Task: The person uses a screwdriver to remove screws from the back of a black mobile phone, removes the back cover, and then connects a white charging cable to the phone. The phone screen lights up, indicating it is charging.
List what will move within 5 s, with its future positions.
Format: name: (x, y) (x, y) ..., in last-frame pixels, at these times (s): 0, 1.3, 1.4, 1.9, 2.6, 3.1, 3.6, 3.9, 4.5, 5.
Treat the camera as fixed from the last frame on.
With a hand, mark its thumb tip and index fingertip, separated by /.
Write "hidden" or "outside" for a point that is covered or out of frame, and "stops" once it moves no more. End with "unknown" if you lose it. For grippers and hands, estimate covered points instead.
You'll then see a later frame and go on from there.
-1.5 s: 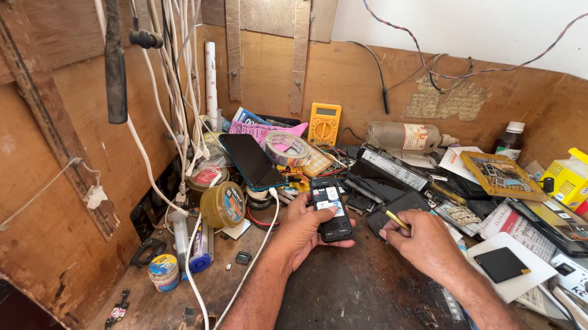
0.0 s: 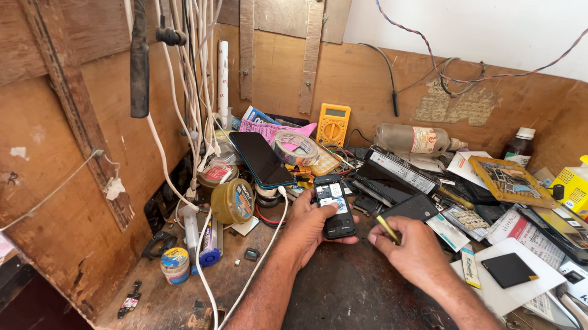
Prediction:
black mobile phone with white label in its open back: (334, 207) (342, 231) (343, 234) (348, 240) (341, 213) (346, 210) (358, 210) (359, 212) (348, 214) (348, 215)
small yellow screwdriver with black cap: (389, 230) (395, 199) (390, 195) (370, 188) (388, 194) (377, 201) (392, 193) (376, 187) (354, 188) (355, 189)
left hand: (336, 204)/(330, 188) (343, 199)/(348, 198) (347, 202)/(354, 200) (357, 211)/(360, 209) (335, 188)/(324, 183) (336, 188)/(326, 177) (341, 199)/(343, 195) (346, 203)/(350, 193) (344, 205)/(351, 200) (344, 204)/(351, 201)
right hand: (372, 240)/(378, 240) (384, 201)/(381, 213) (377, 194)/(371, 204) (355, 193)/(355, 198) (374, 193)/(369, 201) (361, 205)/(366, 213) (380, 195)/(382, 198) (360, 188)/(360, 193) (341, 193)/(345, 192) (341, 193)/(345, 191)

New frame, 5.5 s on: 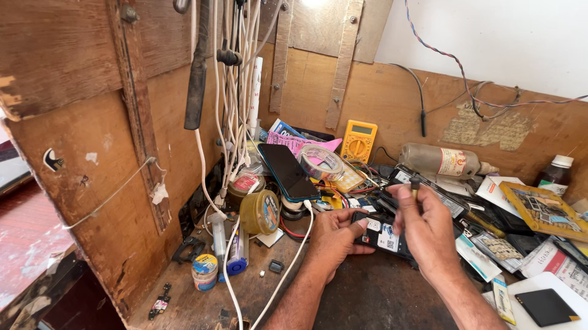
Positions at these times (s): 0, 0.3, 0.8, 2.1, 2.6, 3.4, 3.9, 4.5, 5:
black mobile phone with white label in its open back: (383, 236) (380, 232) (376, 229) (371, 230) (373, 231) stops
small yellow screwdriver with black cap: (413, 195) (399, 201) (389, 202) (382, 209) (380, 202) (368, 200) stops
right hand: (402, 191)/(390, 194) (396, 195)/(395, 187) (387, 199)/(401, 188) (380, 210)/(395, 188) (371, 201)/(384, 197) (371, 202)/(382, 200) (372, 201)/(388, 199) (376, 202)/(376, 193) (373, 202)/(375, 193)

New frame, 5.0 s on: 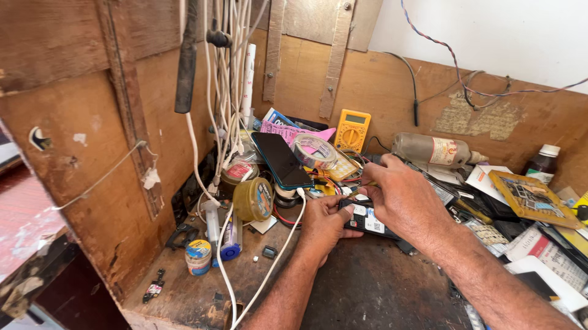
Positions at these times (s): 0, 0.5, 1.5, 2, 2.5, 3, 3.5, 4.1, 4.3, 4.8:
right hand: (366, 191)/(368, 182) (367, 193)/(369, 184) (366, 190)/(369, 183) (359, 181)/(366, 171) (358, 182)/(369, 172) (355, 185)/(371, 181) (356, 182)/(372, 176) (357, 185)/(368, 173) (354, 183)/(366, 174) (351, 181)/(369, 175)

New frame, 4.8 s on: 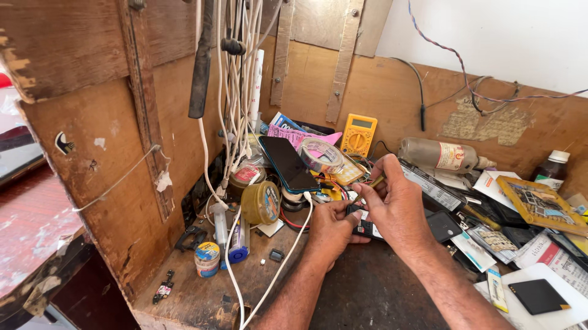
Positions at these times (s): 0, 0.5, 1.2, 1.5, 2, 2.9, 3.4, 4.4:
black mobile phone with white label in its open back: (369, 225) (362, 224) (366, 201) (364, 195) (357, 199) (346, 201) (346, 204) (345, 206)
small yellow screwdriver with black cap: (372, 186) (371, 187) (450, 211) (461, 209) (406, 250) (404, 250) (417, 239) (400, 236)
left hand: (361, 211)/(364, 205) (359, 211)/(365, 206) (360, 212)/(356, 198) (352, 204)/(354, 196) (352, 207)/(361, 197) (362, 214)/(356, 202) stops
right hand: (357, 185)/(375, 179) (356, 187)/(374, 181) (456, 206)/(485, 189) (449, 210)/(449, 204) (380, 252)/(399, 258) (389, 255)/(400, 260) (401, 222)/(397, 222) (384, 218)/(381, 217)

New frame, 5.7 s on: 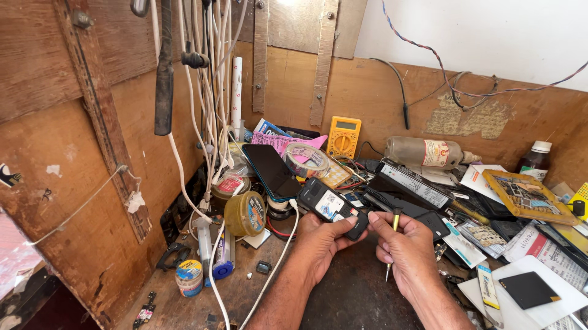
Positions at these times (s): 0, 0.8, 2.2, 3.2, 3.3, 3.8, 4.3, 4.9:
small yellow screwdriver with black cap: (393, 237) (406, 206) (399, 218) (393, 215) (393, 213) (392, 208) stops
right hand: (374, 216)/(370, 218) (412, 185)/(395, 186) (399, 218)/(413, 203) (391, 211)/(403, 200) (391, 209)/(403, 202) (386, 209)/(395, 197) (384, 207)/(394, 197) (380, 210)/(394, 205)

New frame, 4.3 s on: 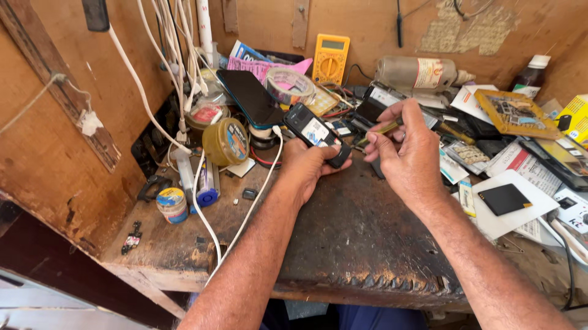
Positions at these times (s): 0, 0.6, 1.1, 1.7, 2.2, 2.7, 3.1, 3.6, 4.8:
small yellow screwdriver with black cap: (381, 131) (380, 134) (380, 137) (381, 142) stops
left hand: (338, 146)/(334, 137) (337, 151)/(334, 140) (340, 153)/(338, 145) stops
right hand: (373, 132)/(383, 120) (368, 137)/(382, 130) (362, 138)/(383, 134) (372, 143)/(392, 143) (371, 149)/(380, 141) (373, 150)/(383, 143) (374, 152)/(384, 144) (373, 152)/(378, 143) (369, 146)/(380, 145)

